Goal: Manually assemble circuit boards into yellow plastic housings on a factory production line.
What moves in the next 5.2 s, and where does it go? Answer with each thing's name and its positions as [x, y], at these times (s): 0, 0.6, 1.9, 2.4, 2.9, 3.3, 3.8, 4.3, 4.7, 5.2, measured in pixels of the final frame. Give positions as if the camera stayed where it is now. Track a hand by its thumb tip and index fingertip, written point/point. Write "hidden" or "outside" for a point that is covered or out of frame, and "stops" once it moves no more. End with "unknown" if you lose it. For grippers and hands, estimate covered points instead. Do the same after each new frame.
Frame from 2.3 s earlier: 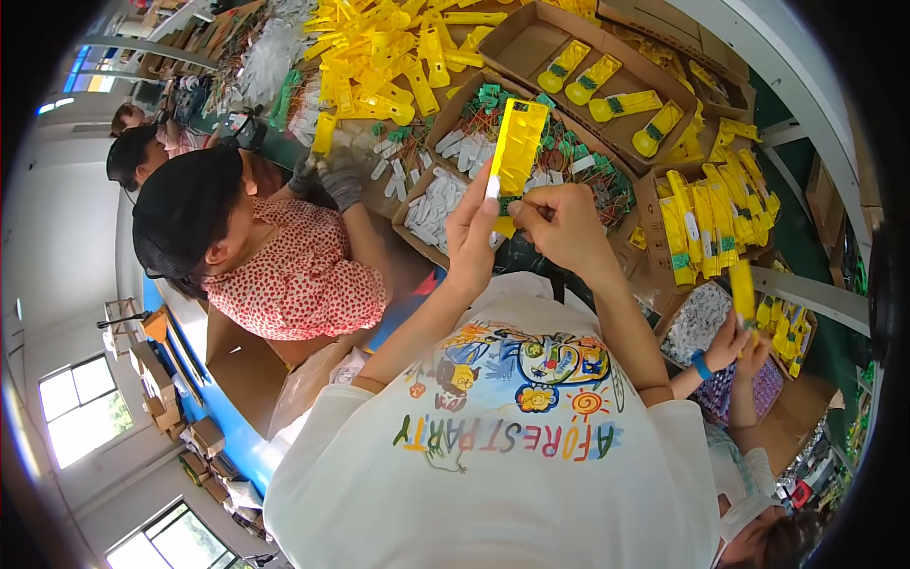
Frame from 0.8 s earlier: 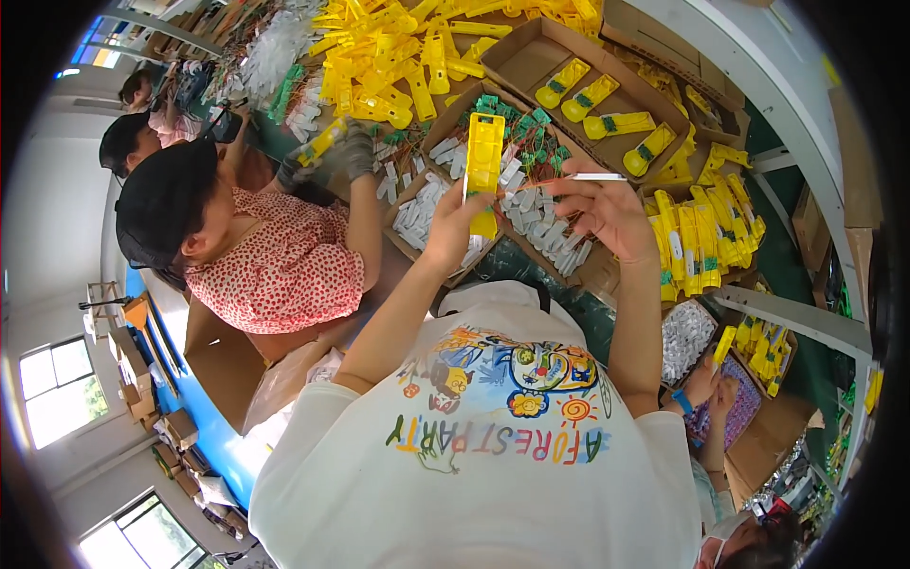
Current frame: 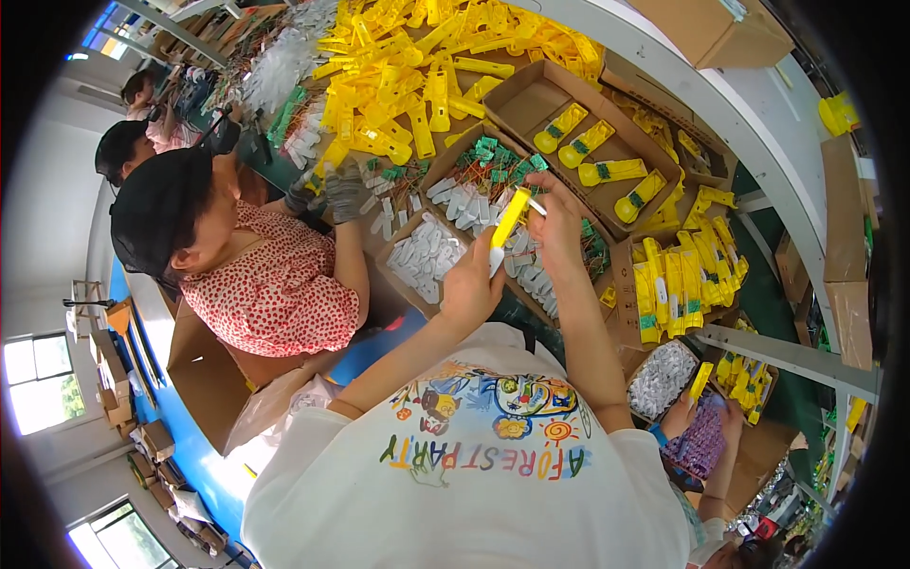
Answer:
yellow plastic housing: [508, 225] [561, 186] [592, 147] stops
green circuit board with wired white part: [522, 211] [543, 193] [587, 148] stops
yellow plastic housing: hidden hidden [429, 273] [469, 264] [445, 252] [451, 246] [475, 185] [452, 189] [474, 209] [484, 210]
small white plastic piece: hidden hidden [461, 279] [476, 280] [435, 263] [441, 258] [466, 237] [444, 244] [458, 235] [465, 236]
green circuit board with wired white part: hidden hidden hidden hidden hidden [539, 167] [518, 235] [483, 243] [479, 253] [480, 254]
left hand: [502, 265]/[491, 229] [512, 182]/[505, 157] [440, 265]/[450, 266] [458, 257]/[483, 260] [427, 245]/[458, 248] [436, 239]/[466, 243] [501, 238]/[487, 197] [472, 231]/[451, 198] [447, 218]/[482, 202] [453, 226]/[479, 201]
right hand: [547, 190]/[529, 180] [577, 114]/[580, 147] [465, 273]/[476, 273] [480, 279]/[482, 265] [496, 155]/[505, 156] [532, 162]/[548, 166] [524, 231]/[515, 220] [496, 242]/[496, 255] [488, 257]/[494, 269] [487, 258]/[496, 275]

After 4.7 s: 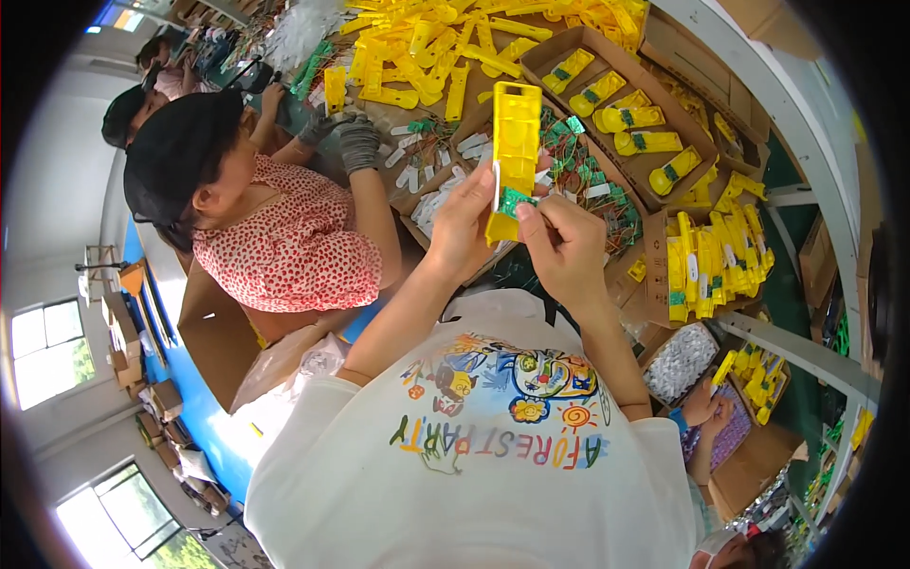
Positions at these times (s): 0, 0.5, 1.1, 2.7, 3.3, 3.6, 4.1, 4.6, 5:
yellow plastic housing: [513, 159] [526, 161] [528, 171] [523, 173] [536, 181] [555, 182] [631, 120] [645, 122] [645, 122]
small white plastic piece: [495, 185] [501, 187] [499, 193] [506, 209] [515, 214] [529, 204] hidden hidden hidden
green circuit board with wired white part: [516, 205] [513, 207] [521, 218] hidden hidden hidden hidden [641, 122] [641, 122]
yellow plastic housing: hidden hidden hidden hidden hidden hidden hidden [402, 104] [449, 226]
left hand: [484, 166]/[521, 154] [491, 174]/[517, 153] [521, 209]/[532, 169] [519, 212]/[518, 181] [524, 217]/[524, 181] [533, 218]/[546, 186] [482, 77]/[476, 62] [399, 97]/[419, 108] [448, 223]/[458, 230]
right hand: [526, 209]/[531, 224] [525, 211]/[532, 231] [544, 225]/[553, 236] [572, 139]/[554, 116] [580, 111]/[579, 105] [572, 119]/[570, 170] [607, 106]/[611, 97] [458, 203]/[462, 204] [479, 229]/[485, 225]

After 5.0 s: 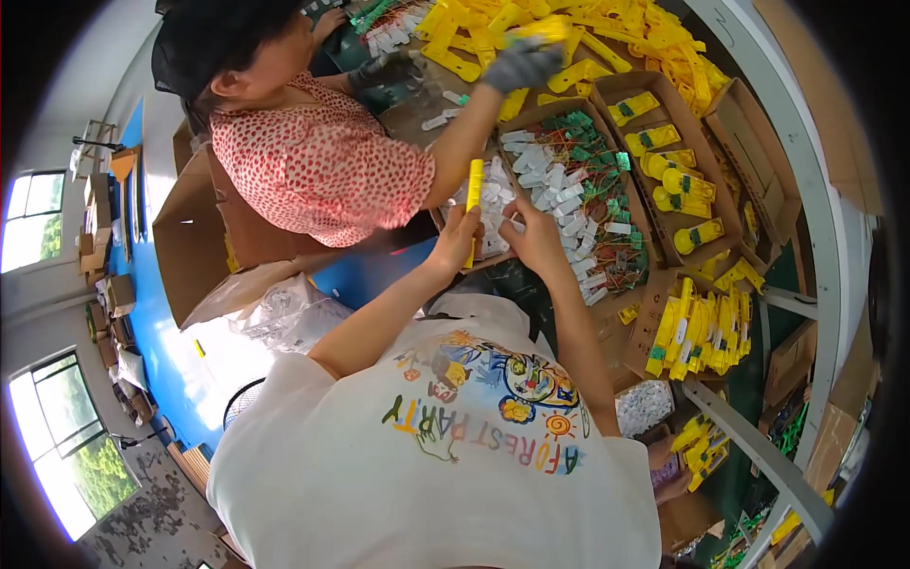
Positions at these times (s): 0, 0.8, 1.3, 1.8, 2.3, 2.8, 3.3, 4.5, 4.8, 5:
yellow plastic housing: [472, 211] [538, 222] [530, 208] [533, 204] [586, 188] [550, 175] [571, 192] [595, 216] stops
small white plastic piece: [509, 222] [542, 235] [514, 219] [523, 211] [555, 228] [532, 205] [550, 201] [562, 223] [554, 223] [551, 222]
green circuit board with wired white part: hidden hidden [624, 167] [611, 167] [586, 233] [586, 240] [578, 245] [570, 249] stops
left hand: [473, 208]/[479, 217] [529, 214]/[550, 238] [519, 192]/[550, 210] [552, 223]/[553, 212] [584, 245]/[585, 205] [576, 234]/[568, 199] [551, 181]/[582, 189] [566, 243]/[587, 214] [566, 243]/[587, 225] [563, 239]/[582, 230]
right hand: [502, 224]/[507, 222] [540, 235]/[536, 254] [626, 166]/[632, 170] [620, 174]/[625, 170] [600, 251]/[600, 227] [588, 249]/[591, 259] [588, 252]/[589, 269] [573, 255]/[575, 255] [564, 257]/[570, 236] [563, 253]/[571, 229]

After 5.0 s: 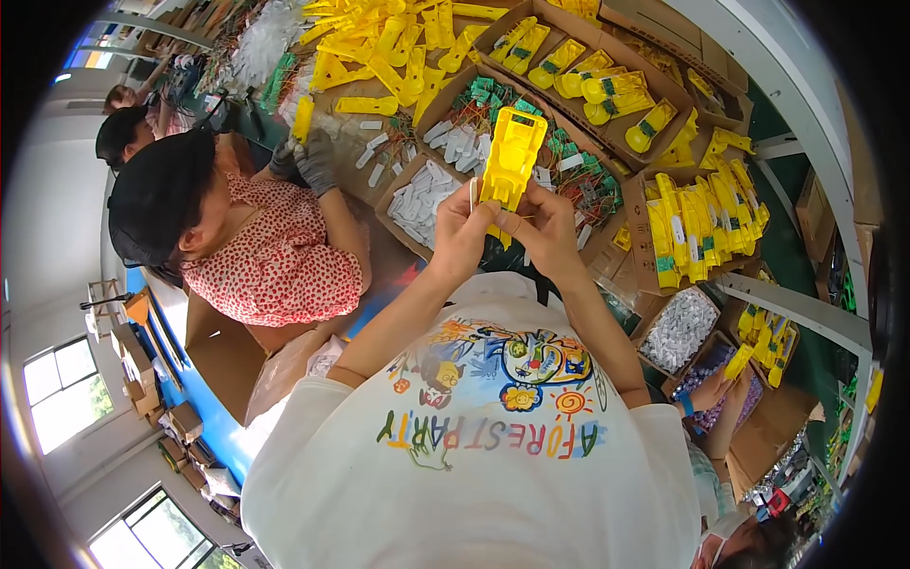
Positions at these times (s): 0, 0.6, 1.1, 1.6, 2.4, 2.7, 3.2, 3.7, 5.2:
yellow plastic housing: [510, 168] [480, 169] [470, 188] [487, 177] [487, 194] [484, 179] [529, 175] [472, 156] [504, 164]
small white plastic piece: [473, 193] [461, 179] [465, 204] [489, 214] [477, 211] [475, 205] [498, 216] [461, 196] [482, 191]
green circuit board with wired white part: [503, 211] [486, 198] hidden hidden hidden hidden hidden hidden hidden
green circuit board with wired white part: hidden hidden hidden hidden [561, 198] [570, 207] [529, 195] [523, 202] [499, 208]
left hand: [494, 203]/[508, 185] [466, 176]/[488, 170] [457, 196]/[483, 191] [489, 219]/[475, 175] [473, 201]/[500, 214] [505, 220]/[497, 206] [514, 211]/[506, 174] [517, 211]/[496, 180] [474, 187]/[494, 159]
right hand: [495, 215]/[495, 190] [503, 203]/[516, 210] [536, 178]/[544, 176] [494, 215]/[500, 225] [561, 201]/[570, 196] [566, 201]/[574, 197] [555, 202]/[550, 175] [527, 210]/[544, 223] [510, 213]/[524, 229]

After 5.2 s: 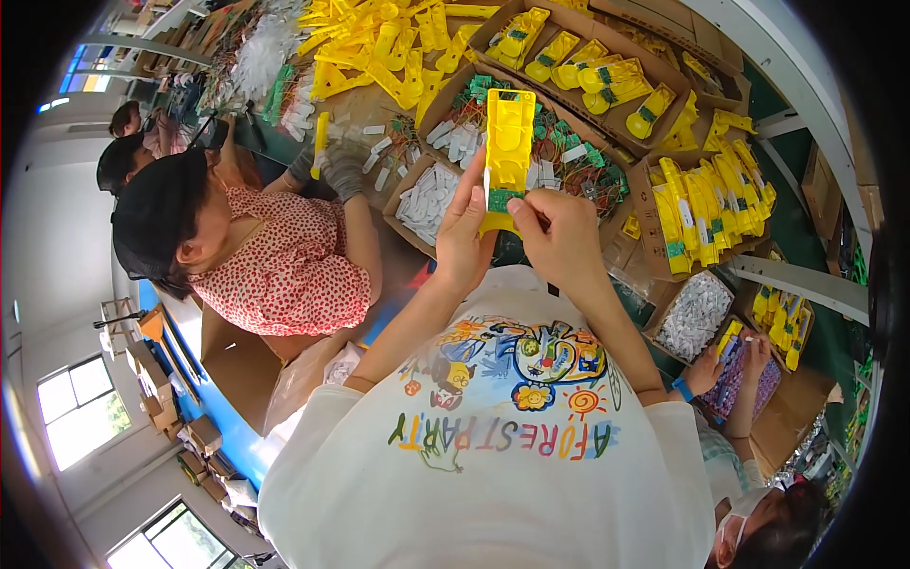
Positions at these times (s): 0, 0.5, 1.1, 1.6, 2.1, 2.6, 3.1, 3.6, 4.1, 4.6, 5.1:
yellow plastic housing: [506, 156] [513, 164] [514, 163] [516, 165] [471, 162] [507, 173] [534, 207] [591, 63] [557, 44] stops
small white plastic piece: [486, 185] [489, 189] [488, 188] [487, 189] [453, 182] [498, 211] [509, 231] hidden hidden hidden hidden
green circuit board with wired white part: [505, 201] [504, 206] [509, 210] [508, 212] [468, 191] [523, 135] [561, 97] [588, 72] [552, 44] stops
yellow plastic housing: hidden hidden [418, 100] [418, 100] [418, 100] [418, 100] [418, 100] [418, 100] [409, 73] [382, 171] [465, 241]
left hand: [478, 181]/[496, 152] [478, 189]/[493, 164] [501, 200]/[502, 164] [502, 190]/[507, 165] [475, 187]/[483, 171] [522, 215]/[517, 193] [526, 240]/[523, 225] [410, 115]/[402, 111] [396, 104]/[386, 93] [356, 154]/[352, 115] [467, 243]/[488, 242]
right hand: [515, 205]/[531, 220] [513, 208]/[526, 218] [520, 217]/[528, 223] [510, 205]/[507, 206] [592, 165]/[563, 151] [550, 141]/[544, 166] [547, 138]/[540, 190] [606, 24]/[605, 49] [521, 139]/[517, 137] [462, 199]/[460, 188] [521, 206]/[523, 195]

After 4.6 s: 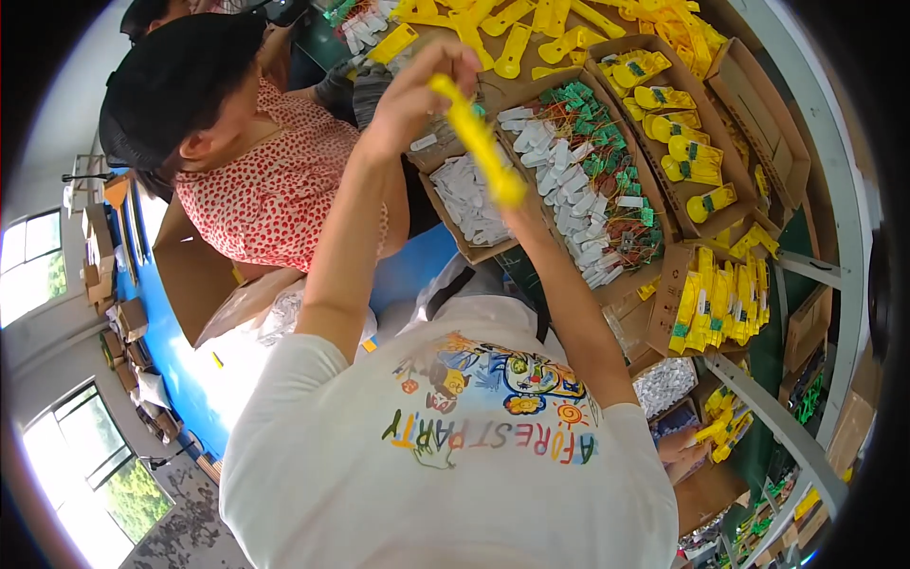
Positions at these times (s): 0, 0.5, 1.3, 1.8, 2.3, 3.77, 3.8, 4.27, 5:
yellow plastic housing: [478, 139] [514, 244] [558, 212] [538, 195] [573, 205] [567, 165] [564, 168] [563, 175] [618, 208]
small white plastic piece: hidden [597, 236] [564, 233] [521, 203] [562, 200] [539, 192] [538, 199] [544, 195] [583, 222]
green circuit board with wired white part: hidden hidden hidden hidden [642, 238] [599, 243] [603, 242] [616, 231] [593, 252]
left hand: [459, 107]/[473, 62] [519, 249]/[530, 253] [548, 204]/[573, 222] [520, 177]/[554, 188] [596, 201]/[593, 200] [598, 238]/[588, 192] [600, 241]/[587, 195] [577, 198]/[575, 187] [585, 211]/[615, 195]
right hand: [498, 187]/[499, 175] [580, 236]/[587, 226] [568, 233]/[570, 252] [630, 203]/[632, 194] [686, 240]/[688, 220] [611, 248]/[603, 251] [617, 247]/[606, 253] [621, 245]/[617, 254] [606, 258]/[607, 272]

